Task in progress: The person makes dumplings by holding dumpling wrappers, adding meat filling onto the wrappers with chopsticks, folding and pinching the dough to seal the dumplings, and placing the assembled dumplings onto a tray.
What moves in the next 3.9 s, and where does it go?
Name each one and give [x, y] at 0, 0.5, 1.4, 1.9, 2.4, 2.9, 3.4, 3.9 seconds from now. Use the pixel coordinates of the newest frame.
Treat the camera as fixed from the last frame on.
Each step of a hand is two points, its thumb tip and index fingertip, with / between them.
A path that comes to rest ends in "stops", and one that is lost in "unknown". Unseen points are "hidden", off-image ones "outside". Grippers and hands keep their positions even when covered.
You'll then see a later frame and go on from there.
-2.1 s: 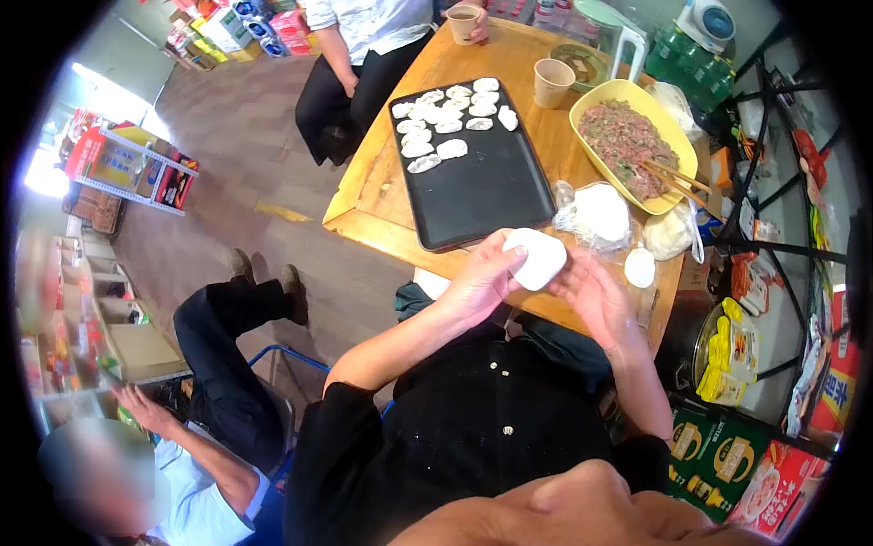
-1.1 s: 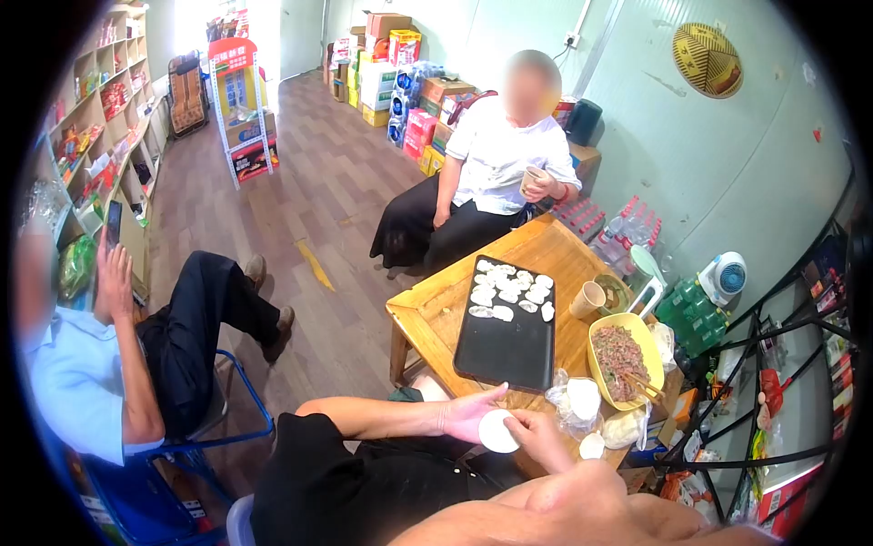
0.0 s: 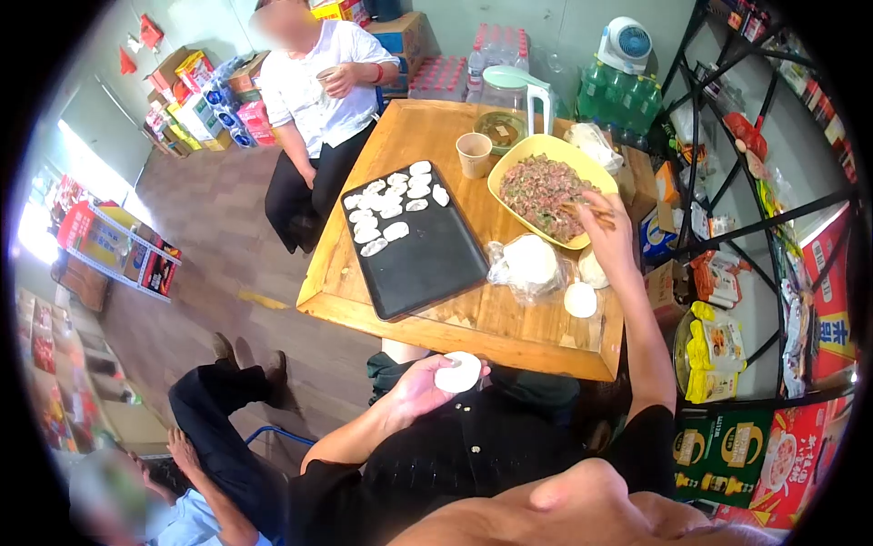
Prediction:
round white dumpling wrapper: [458, 371] [470, 365] [472, 360] [467, 357] [460, 360] [458, 362] [473, 351] [479, 345]
pair of wooden chopsticks: [595, 213] [616, 192] [574, 183] [586, 184] [620, 186] [595, 208] [599, 195] [612, 199]
left hand: [452, 364]/[477, 358] [466, 358]/[486, 352] [466, 352]/[486, 344] [460, 349]/[481, 340] [445, 354]/[469, 348] [444, 359]/[467, 350] [459, 346]/[477, 339] [463, 339]/[483, 333]
right hand: [581, 212]/[586, 194] [607, 187]/[603, 183] [567, 204]/[556, 188] [586, 190]/[583, 178] [617, 179]/[613, 174] [599, 202]/[593, 201] [601, 189]/[597, 188] [621, 193]/[615, 191]

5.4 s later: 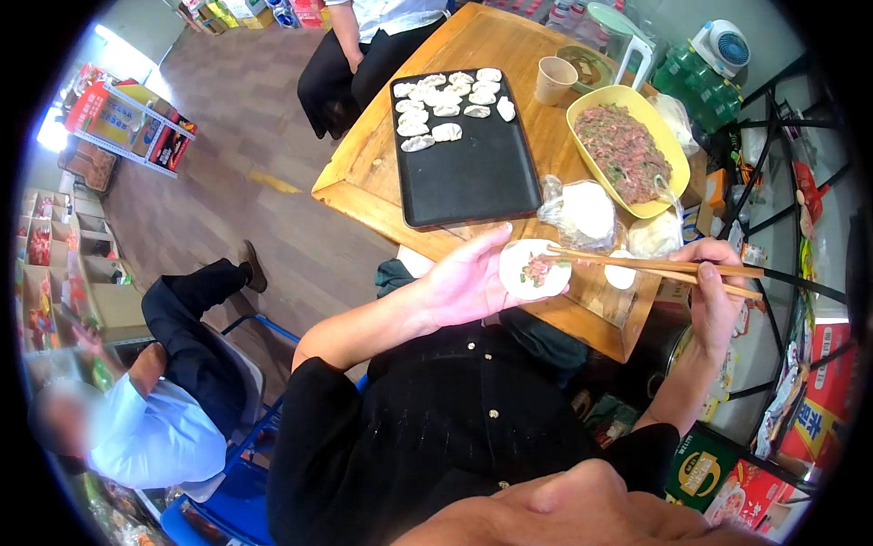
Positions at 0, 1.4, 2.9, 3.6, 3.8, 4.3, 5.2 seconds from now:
pair of wooden chopsticks: [652, 269] [710, 201] [701, 182] [708, 194] [704, 194] [704, 195] [706, 188]
left hand: [507, 221]/[554, 248] [497, 243]/[531, 261] [502, 238]/[538, 258] [511, 233]/[546, 256] stops
right hand: [701, 265]/[696, 255] [726, 199]/[723, 187] [722, 194]/[719, 184] [725, 203]/[722, 194] [718, 197]/[717, 187] [707, 189]/[708, 180] [712, 187]/[713, 178]

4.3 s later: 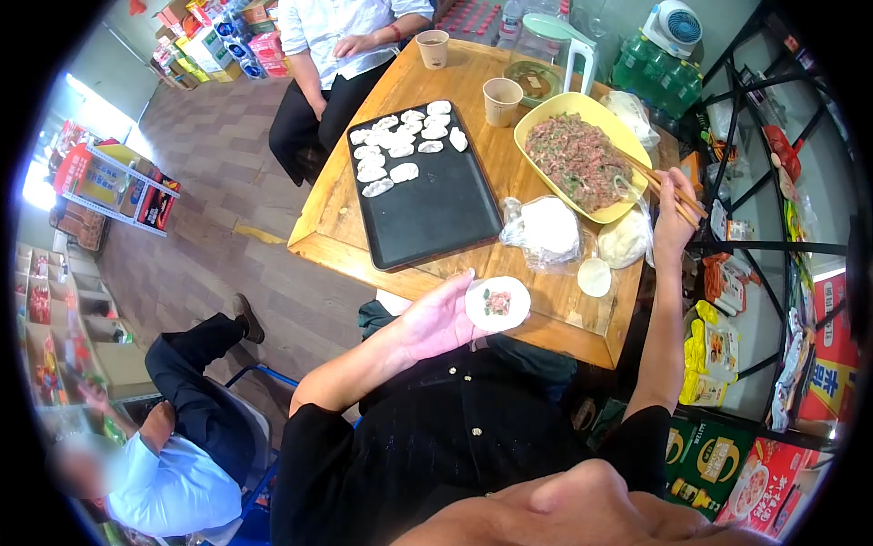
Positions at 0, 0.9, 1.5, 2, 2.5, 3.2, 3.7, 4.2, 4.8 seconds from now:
round white dumpling wrapper: [498, 304] [499, 298] [499, 288] [490, 297] [490, 300] [486, 299] [486, 317] [516, 323] [502, 302]
pair of wooden chopsticks: [662, 187] [661, 179] [592, 290] [602, 292] [585, 284] [651, 222] [635, 177] stops
left hand: [467, 270]/[505, 284] [469, 264]/[508, 280] [462, 241]/[519, 265] [453, 249]/[508, 274] [454, 255]/[507, 275] [450, 258]/[501, 278] [452, 282]/[498, 293] [494, 297]/[534, 310] [468, 246]/[471, 212]
right hand: [666, 180]/[667, 170] [671, 176]/[671, 167] [636, 291]/[633, 271] [658, 285]/[651, 268] [639, 258]/[631, 246] [698, 221]/[692, 209] [634, 171]/[637, 166] [551, 287]/[500, 290] [524, 266]/[483, 278]

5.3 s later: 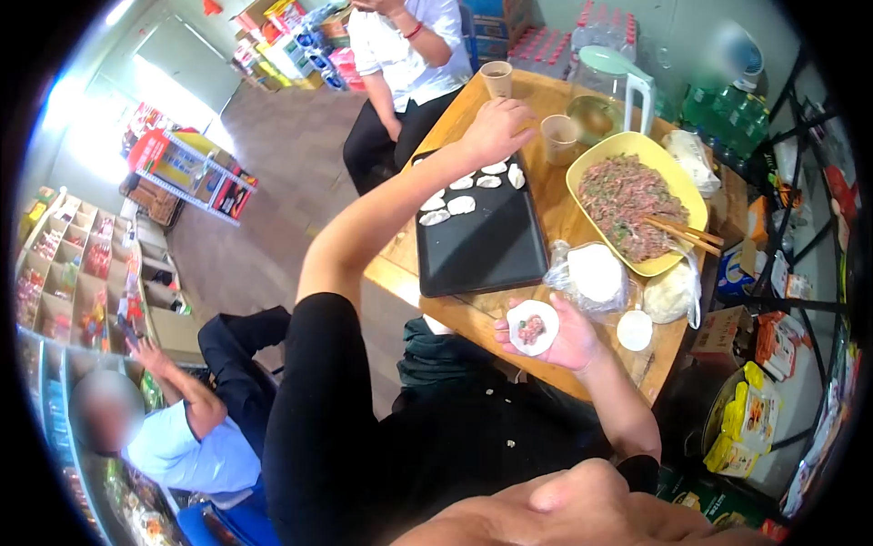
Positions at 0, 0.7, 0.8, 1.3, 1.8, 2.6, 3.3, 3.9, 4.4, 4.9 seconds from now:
round white dumpling wrapper: [532, 328] [527, 328] [528, 326] [527, 325] [529, 320] [541, 317] [548, 299] [552, 299] [561, 296] [571, 280]
left hand: [531, 133]/[532, 118] [458, 213]/[462, 193] [457, 210]/[462, 192] [457, 197]/[457, 190] [460, 197]/[459, 190] [572, 155]/[551, 141] [553, 275]/[558, 259] [528, 314]/[539, 280] [537, 339]/[550, 302] [562, 351]/[573, 304]
right hand: [552, 290]/[509, 303] [549, 301]/[505, 304] [551, 300]/[507, 302] [551, 300]/[508, 302] [553, 294]/[512, 295] [564, 294]/[522, 291] [586, 266]/[537, 263] [590, 265]/[541, 265] [597, 265]/[553, 260] [608, 263]/[551, 258]

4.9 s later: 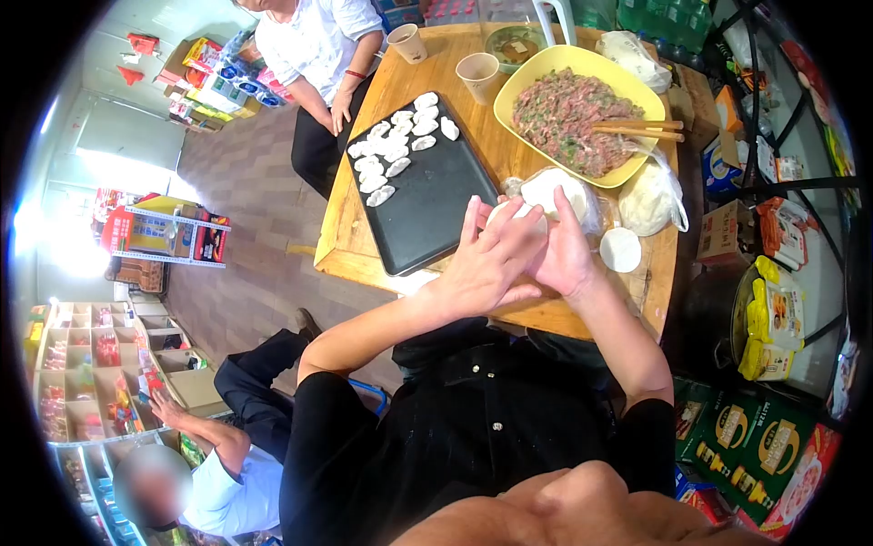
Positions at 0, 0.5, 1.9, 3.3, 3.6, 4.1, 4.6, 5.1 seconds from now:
round white dumpling wrapper: [525, 214] [520, 228] [508, 247] [489, 275] [495, 271] [489, 266] [486, 264] [481, 265]
left hand: [538, 293]/[536, 240] [490, 272]/[508, 246] [483, 278]/[486, 272] [481, 269]/[474, 256] [483, 313]/[491, 300] [479, 284]/[471, 274] [478, 265]/[475, 257] [472, 263]/[470, 258]
right hand: [561, 185]/[496, 198] [561, 183]/[502, 196] [526, 204]/[478, 219] [513, 218]/[467, 233] [510, 222]/[469, 241] [507, 220]/[466, 234] [502, 235]/[463, 231] [481, 275]/[469, 235]

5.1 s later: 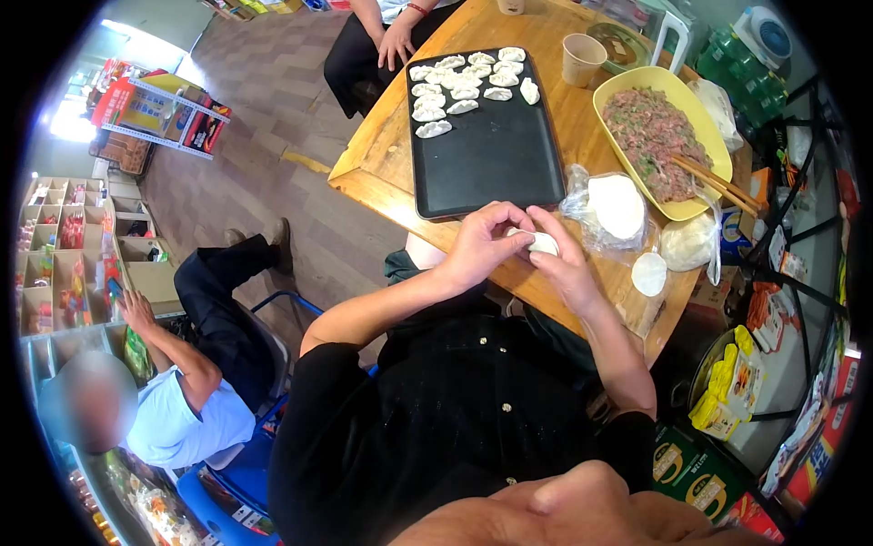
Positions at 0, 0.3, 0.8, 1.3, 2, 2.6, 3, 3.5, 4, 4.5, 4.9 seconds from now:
round white dumpling wrapper: [537, 243] [524, 243] [550, 258] [530, 286] [480, 277] [479, 274] [490, 263] [487, 264] [478, 279] stops
left hand: [531, 239]/[530, 232] [522, 241]/[522, 227] [516, 275]/[524, 244] [500, 285]/[505, 276] [466, 282]/[470, 268] [469, 278]/[477, 260] [473, 268]/[479, 254] [488, 272]/[499, 260] [491, 287]/[491, 278] [479, 294]/[483, 287] [479, 289]/[478, 280]
right hand: [537, 254]/[530, 207] [529, 247]/[517, 234] [574, 265]/[560, 242] [548, 291]/[546, 274] [486, 287]/[481, 268] [486, 295]/[486, 261] [515, 274]/[517, 249] [511, 274]/[514, 250] [501, 293]/[500, 272] [498, 294]/[501, 271] [492, 288]/[504, 262]

